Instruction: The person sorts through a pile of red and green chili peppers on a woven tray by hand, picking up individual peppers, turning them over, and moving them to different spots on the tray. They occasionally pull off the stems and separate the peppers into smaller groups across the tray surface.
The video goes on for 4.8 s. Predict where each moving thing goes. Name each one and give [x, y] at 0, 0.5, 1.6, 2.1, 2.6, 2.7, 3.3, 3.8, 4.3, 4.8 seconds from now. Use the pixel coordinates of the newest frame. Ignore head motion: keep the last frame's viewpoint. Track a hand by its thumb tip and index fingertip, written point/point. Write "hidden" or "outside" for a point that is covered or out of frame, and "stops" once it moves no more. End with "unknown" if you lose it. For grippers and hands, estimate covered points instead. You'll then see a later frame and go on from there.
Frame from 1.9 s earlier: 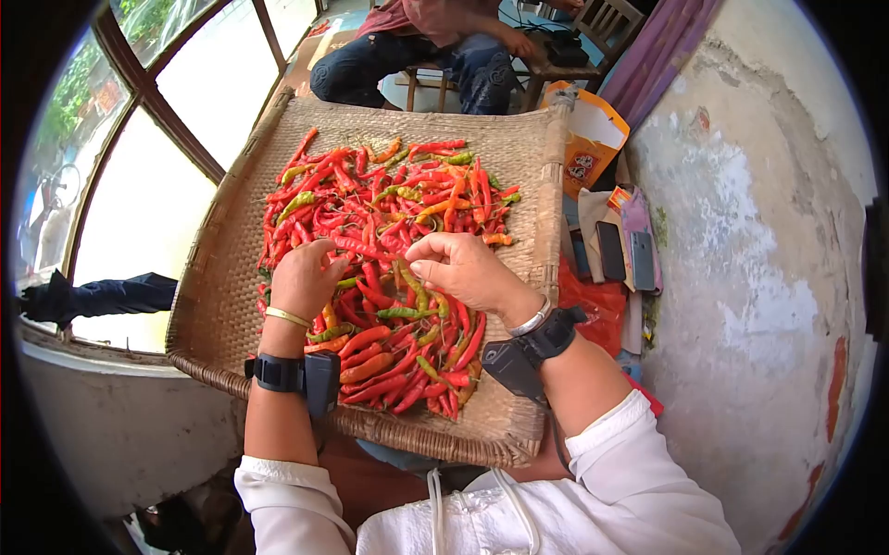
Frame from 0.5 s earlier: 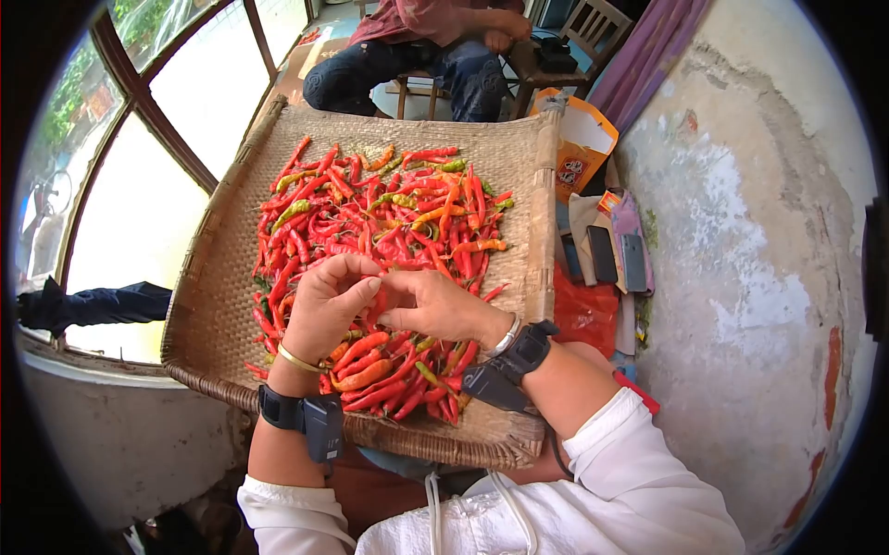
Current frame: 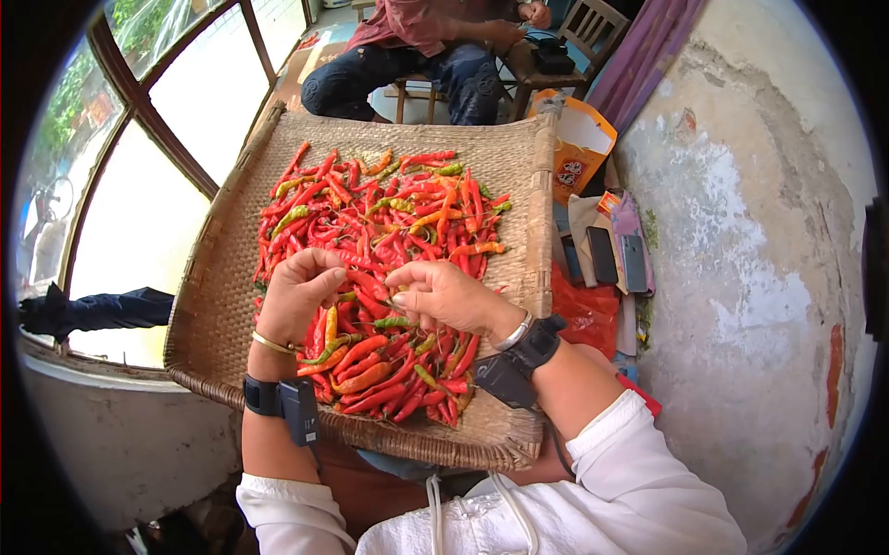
thick red chili pepper: hidden hidden hidden hidden [317, 225] [284, 217] [270, 212] [270, 212] hidden hidden
red chili pepper with green stem: hidden hidden hidden hidden hidden hidden hidden [344, 266] [347, 259] [309, 233]
left hand: [339, 270]/[339, 266] [389, 351]/[388, 329] [267, 234]/[274, 225] [344, 276]/[347, 244] [325, 243]/[318, 239] [296, 222]/[296, 219] [338, 285]/[334, 271] [359, 276]/[356, 265] [350, 251]/[354, 257] [279, 207]/[296, 199]
right hand: [394, 304]/[389, 301] [395, 310]/[389, 304] [398, 312]/[394, 303] [393, 325]/[392, 313] [396, 318]/[393, 304] [397, 318]/[394, 306] [401, 313]/[399, 302] [404, 297]/[406, 286] [394, 299]/[391, 248] [410, 329]/[418, 318]

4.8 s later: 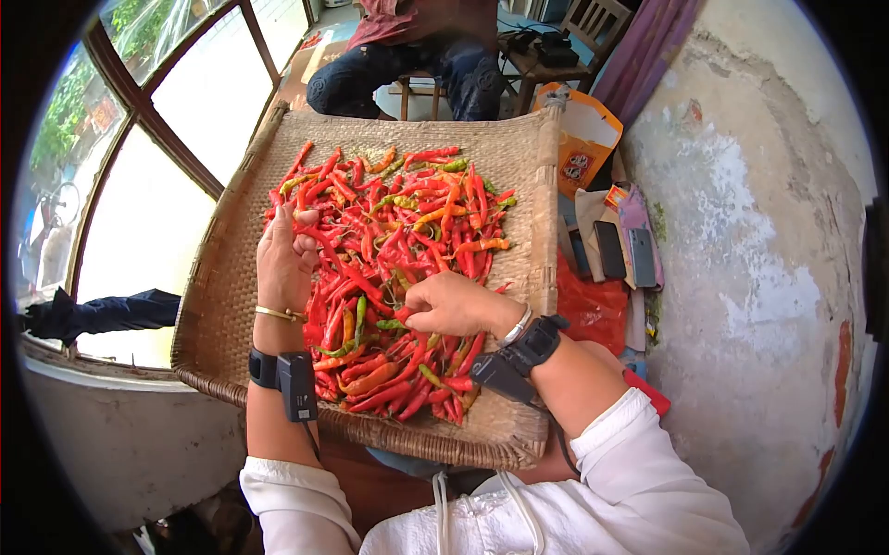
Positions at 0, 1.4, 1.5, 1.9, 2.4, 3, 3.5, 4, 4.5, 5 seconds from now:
bright red chili pepper: hidden [343, 222] [275, 205] hidden hidden hidden hidden hidden hidden hidden
left hand: [280, 208]/[298, 200] [351, 245]/[346, 234] [319, 224]/[299, 214] [354, 291]/[358, 286] [301, 239]/[278, 212] [392, 319]/[398, 297] [406, 316]/[401, 300] [414, 308]/[409, 278] [302, 243]/[293, 223] [402, 325]/[406, 315]
right hand: [413, 328]/[421, 317] [423, 253]/[428, 241] [419, 265]/[421, 253] [414, 284]/[417, 275] [410, 287]/[416, 279] [437, 302]/[440, 286] [433, 300]/[428, 294] [433, 289]/[425, 279] [427, 283]/[427, 268] [421, 307]/[423, 292]

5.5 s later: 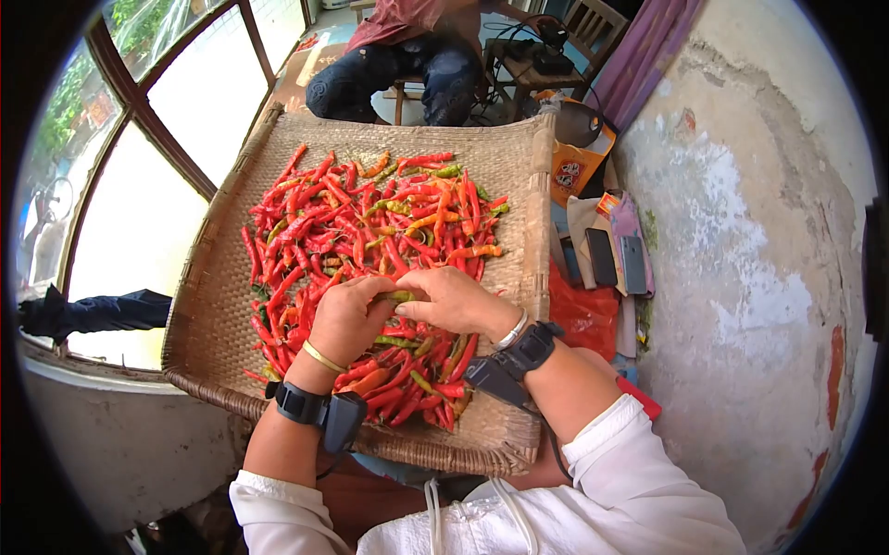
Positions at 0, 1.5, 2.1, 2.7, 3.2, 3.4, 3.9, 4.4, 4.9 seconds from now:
olive green chili pepper: [400, 296] [277, 229] [277, 229] [277, 229] hidden hidden hidden hidden hidden
bright green chili pepper: [396, 341] [396, 341] [383, 325] [377, 316] [258, 225] stops
yellow-green chili pepper: hidden hidden hidden hidden hidden hidden [421, 406] [425, 403] [270, 285]
left hand: [390, 304]/[393, 290] [391, 344]/[389, 324] [399, 355]/[397, 332] [369, 328]/[367, 320] [385, 334]/[395, 308] [427, 379]/[427, 357] [424, 416]/[416, 404] [423, 408]/[411, 400] [317, 314]/[306, 300]
right hand: [400, 310]/[402, 295] [425, 310]/[431, 294] [434, 335]/[437, 316] [440, 339]/[430, 329] [427, 338]/[426, 333] [434, 358]/[435, 351] [431, 429]/[434, 430] [434, 420]/[430, 399] [446, 421]/[444, 398]

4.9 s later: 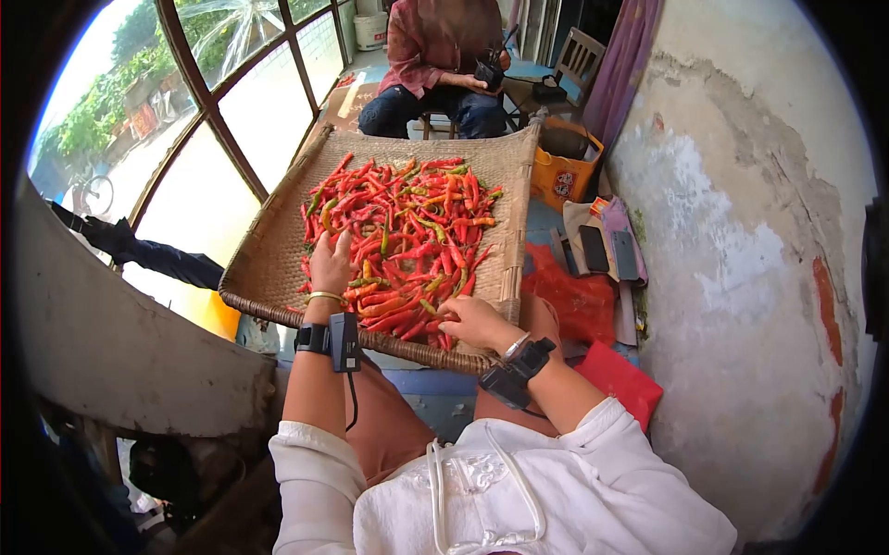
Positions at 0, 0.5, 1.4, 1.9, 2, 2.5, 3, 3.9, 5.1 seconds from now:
left hand: [357, 236]/[350, 234] [412, 327]/[414, 306] [431, 309]/[433, 285] [430, 319]/[430, 312] [429, 315]/[429, 306] [360, 238]/[349, 234] [405, 313]/[401, 304] [404, 312]/[397, 290] [418, 304]/[412, 271]
right hand: [441, 326]/[442, 312] [450, 321]/[439, 303] [442, 322]/[443, 306] [450, 343]/[454, 331] [451, 342]/[452, 327] [448, 331]/[445, 313] [446, 337]/[442, 320] [453, 332]/[446, 314] [451, 316]/[446, 315]

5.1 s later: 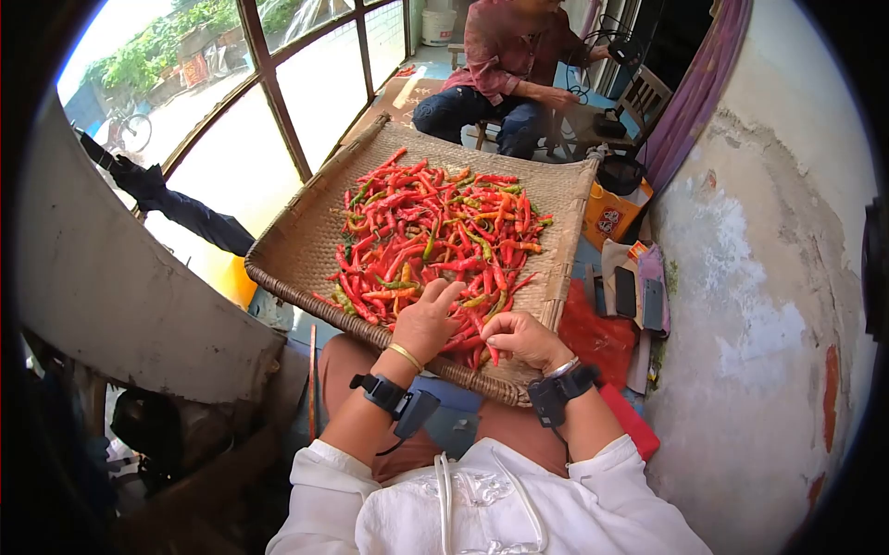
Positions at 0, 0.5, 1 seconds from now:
left hand: [456, 322]/[457, 287] [382, 249]/[372, 238] [426, 329]/[423, 323]
right hand: [488, 341]/[483, 339] [498, 314]/[490, 311] [491, 323]/[483, 321]

